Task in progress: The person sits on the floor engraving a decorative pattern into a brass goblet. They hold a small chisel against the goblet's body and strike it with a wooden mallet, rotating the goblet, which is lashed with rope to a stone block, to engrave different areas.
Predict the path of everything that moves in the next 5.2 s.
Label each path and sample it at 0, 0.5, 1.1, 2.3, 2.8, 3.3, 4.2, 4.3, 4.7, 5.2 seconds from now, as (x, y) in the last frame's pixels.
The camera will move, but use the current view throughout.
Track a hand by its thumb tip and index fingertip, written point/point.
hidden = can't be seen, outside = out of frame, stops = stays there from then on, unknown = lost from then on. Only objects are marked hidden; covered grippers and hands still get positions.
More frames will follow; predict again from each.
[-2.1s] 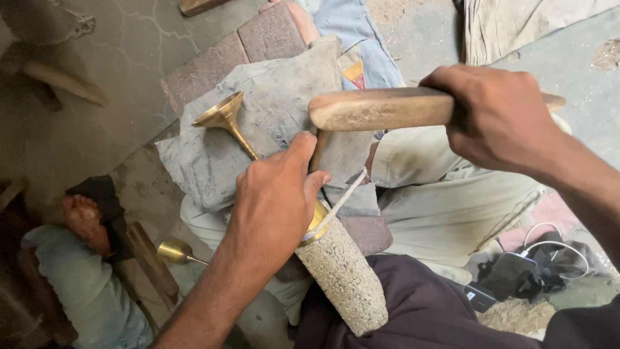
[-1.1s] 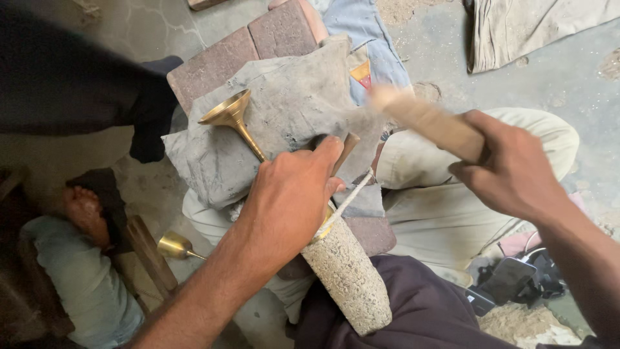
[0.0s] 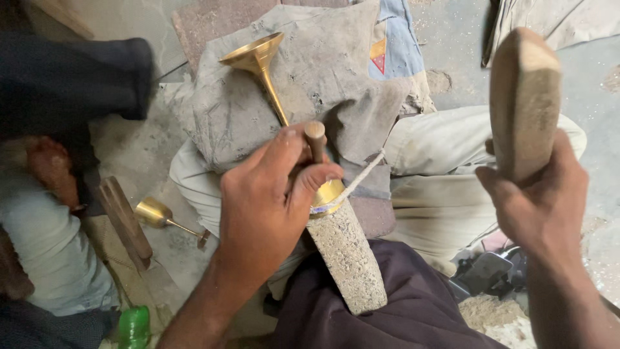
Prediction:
wooden mallet: (525, 116) (563, 70) (495, 119) (576, 142) (518, 171) (518, 185) (301, 102) (309, 99) (365, 30) (235, 8)
small chisel: (318, 147) (330, 159) (377, 146) (381, 171) (373, 181) (361, 191) (279, 197) (277, 193) (237, 166) (243, 157)
brass goblet: (283, 118) (283, 118) (283, 118) (283, 118) (283, 118) (283, 118) (271, 162) (273, 159) (262, 150) (262, 150)
left hand: (339, 161)/(321, 126) (345, 171)/(329, 135) (359, 159)/(364, 135) (345, 173)/(374, 160) (335, 177)/(366, 168) (335, 182)/(355, 177) (290, 210)/(278, 189) (286, 208)/(275, 189) (250, 170)/(247, 160) (262, 163)/(256, 159)
right hand: (487, 172)/(512, 139) (513, 110)/(544, 58) (497, 155)/(512, 112) (488, 192)/(529, 156) (510, 182)/(538, 161) (526, 202)/(569, 181) (290, 178)/(321, 120) (300, 177)/(325, 121) (370, 142)/(375, 63) (321, 19)/outside

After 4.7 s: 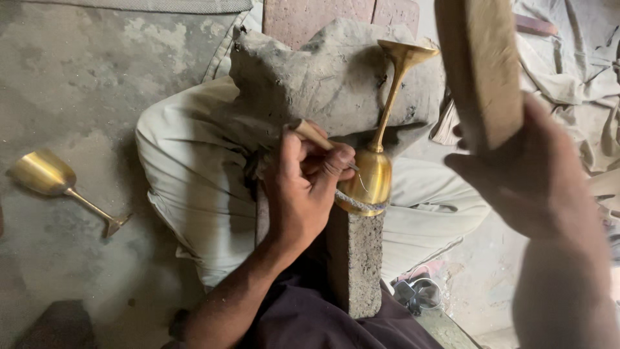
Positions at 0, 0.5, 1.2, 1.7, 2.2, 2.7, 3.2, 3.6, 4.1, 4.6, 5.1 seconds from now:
wooden mallet: (484, 78) (432, 11) (471, 43) (463, 47) (458, 74) (453, 105) (447, 179) (495, 116) (479, 144) (493, 159) (504, 166)
small chisel: (324, 142) (327, 136) (349, 134) (350, 141) (351, 158) (342, 172) (354, 168) (365, 165) hidden hidden hidden
left hand: (347, 150)/(329, 140) (356, 147)/(335, 143) (373, 147)/(353, 140) (374, 159)/(354, 149) (373, 173)/(358, 161) (369, 179)/(355, 168) (358, 194)/(349, 182) (385, 185)/(368, 166) (378, 188)/(359, 175) (375, 190)/(357, 176) (358, 193)/(344, 184)
right hand: (446, 159)/(471, 103) (503, 57)/outside (535, 27)/(488, 4) (522, 31)/(491, 9) (519, 39)/(488, 21) (520, 70)/(495, 40) (559, 149)/(532, 99) (595, 120)/(577, 63) (562, 118)/(562, 76) (581, 137)/(565, 96) (577, 151)/(572, 123)

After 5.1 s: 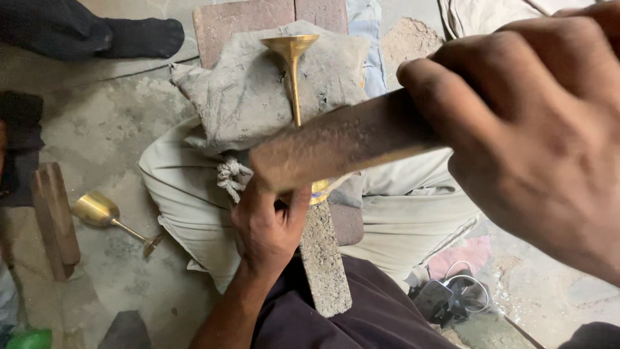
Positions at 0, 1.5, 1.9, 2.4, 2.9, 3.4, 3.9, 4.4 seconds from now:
wooden mallet: (378, 131) (339, 126) (351, 129) (478, 110) (254, 20) (313, 30) (348, 40) (387, 57)
small chisel: hidden (268, 194) (259, 186) (257, 149) (255, 151) (265, 146) (280, 149) (297, 157)
brass goblet: (297, 116) (294, 135) (287, 136) (275, 87) stops
left hand: (304, 187)/(287, 180) (288, 208)/(274, 183) (272, 196)/(260, 171) (279, 149)/(266, 141) (282, 153)/(270, 157) (289, 154)/(277, 153) (302, 157)/(288, 154) (317, 162)/(298, 151)
right hand: (456, 96)/(418, 68) (316, 171)/(324, 137) (325, 171)/(343, 136) (427, 158)/(452, 116) (337, 40)/outside outside (386, 17)/outside (420, 33)/outside

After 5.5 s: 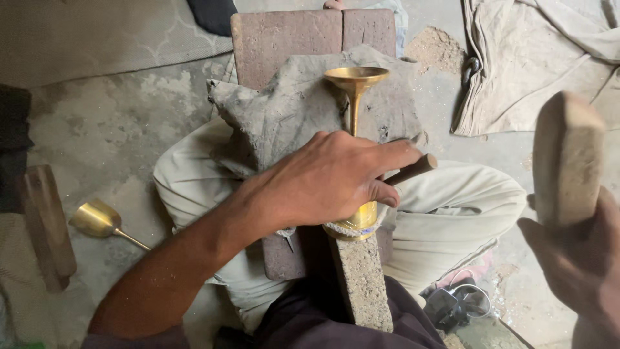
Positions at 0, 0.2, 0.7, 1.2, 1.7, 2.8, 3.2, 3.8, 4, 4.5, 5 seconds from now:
wooden mallet: (567, 174) (589, 202) (559, 204) (610, 182) outside (566, 163) (496, 118) (448, 119) (442, 117) (493, 45) (535, 56)
small chisel: (405, 174) (414, 178) (403, 186) (394, 188) (379, 196) (312, 183) (323, 183) (325, 182) (334, 189) (348, 186) (361, 191)
left hand: (398, 197)/(410, 162) (398, 195)/(419, 167) (386, 197)/(401, 175) (382, 204)/(395, 178) (374, 217)/(389, 182) (335, 194)/(320, 185) (347, 190)/(331, 190) (354, 189)/(335, 195) (359, 195)/(342, 195) (369, 197)/(351, 192) (378, 203)/(359, 195)
right hand: (522, 222)/(555, 204) (531, 224)/(560, 200) (528, 219)/(562, 189) (529, 230)/(562, 196) (567, 241)/(580, 203) (569, 209)/(613, 175) (605, 138)/(582, 77) (504, 77)/(474, 46) (530, 82)/(487, 54) (543, 89)/(524, 44) (533, 95)/(526, 73)

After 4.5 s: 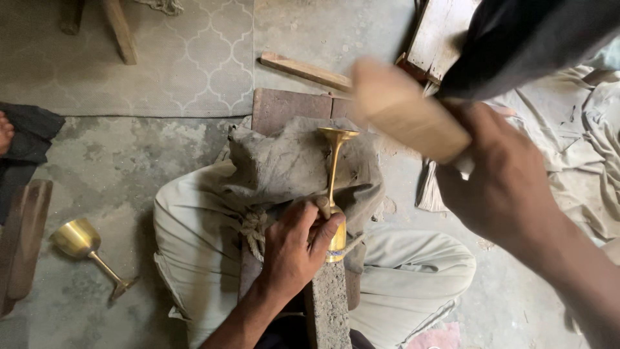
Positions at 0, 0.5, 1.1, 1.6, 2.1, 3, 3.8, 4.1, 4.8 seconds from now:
wooden mallet: (421, 121) (445, 129) (453, 196) (486, 207) (488, 215) (466, 238) (484, 222) (464, 181) (422, 146)
small chisel: (325, 209) (335, 215) (353, 214) (359, 203) (371, 217) (354, 223) (315, 190) (335, 194) (332, 197)
left hand: (341, 218)/(328, 216) (348, 225)/(333, 219) (355, 223)/(343, 218) (359, 224)/(367, 192) (359, 229)/(378, 208) (350, 240)/(358, 213) (328, 205)/(320, 189) (346, 210)/(335, 183) (346, 212)/(332, 193)
right hand: (453, 150)/(438, 122) (447, 153)/(441, 139) (477, 178)/(469, 166) (487, 234)/(498, 208) (463, 228)/(476, 209) (486, 253)/(483, 224) (497, 236)/(501, 219) (496, 196)/(488, 179) (464, 158)/(449, 128)

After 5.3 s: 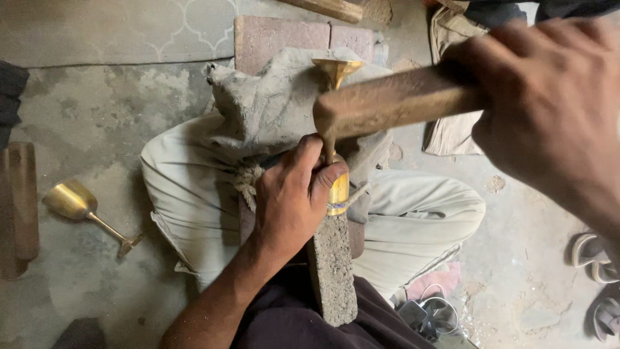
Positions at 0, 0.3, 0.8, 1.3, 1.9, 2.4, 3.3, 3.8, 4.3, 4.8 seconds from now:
wooden mallet: (431, 94) (421, 88) (407, 87) (433, 145) (492, 131) (472, 109) (466, 165) (481, 193) (500, 183) (451, 127)
small chisel: (329, 151) (325, 164) (321, 177) (329, 162) (340, 143) (344, 146) (357, 171) (363, 180) (291, 149) (309, 164)
left hand: (344, 164)/(326, 149) (343, 172)/(323, 160) (342, 185)/(321, 172) (342, 188)/(327, 171) (353, 165)/(344, 128) (355, 169)/(347, 132) (357, 191)/(363, 160) (352, 195)/(377, 164) (320, 158)/(298, 145) (330, 170)/(310, 157)
right hand: (485, 81)/(460, 52) (482, 92)/(474, 41) (465, 95)/(439, 75) (497, 131)/(483, 110) (511, 162)/(501, 134) (490, 136)/(492, 95) (499, 173)/(496, 150) (499, 205)/(503, 184) (506, 209)/(513, 189) (509, 130)/(512, 96)

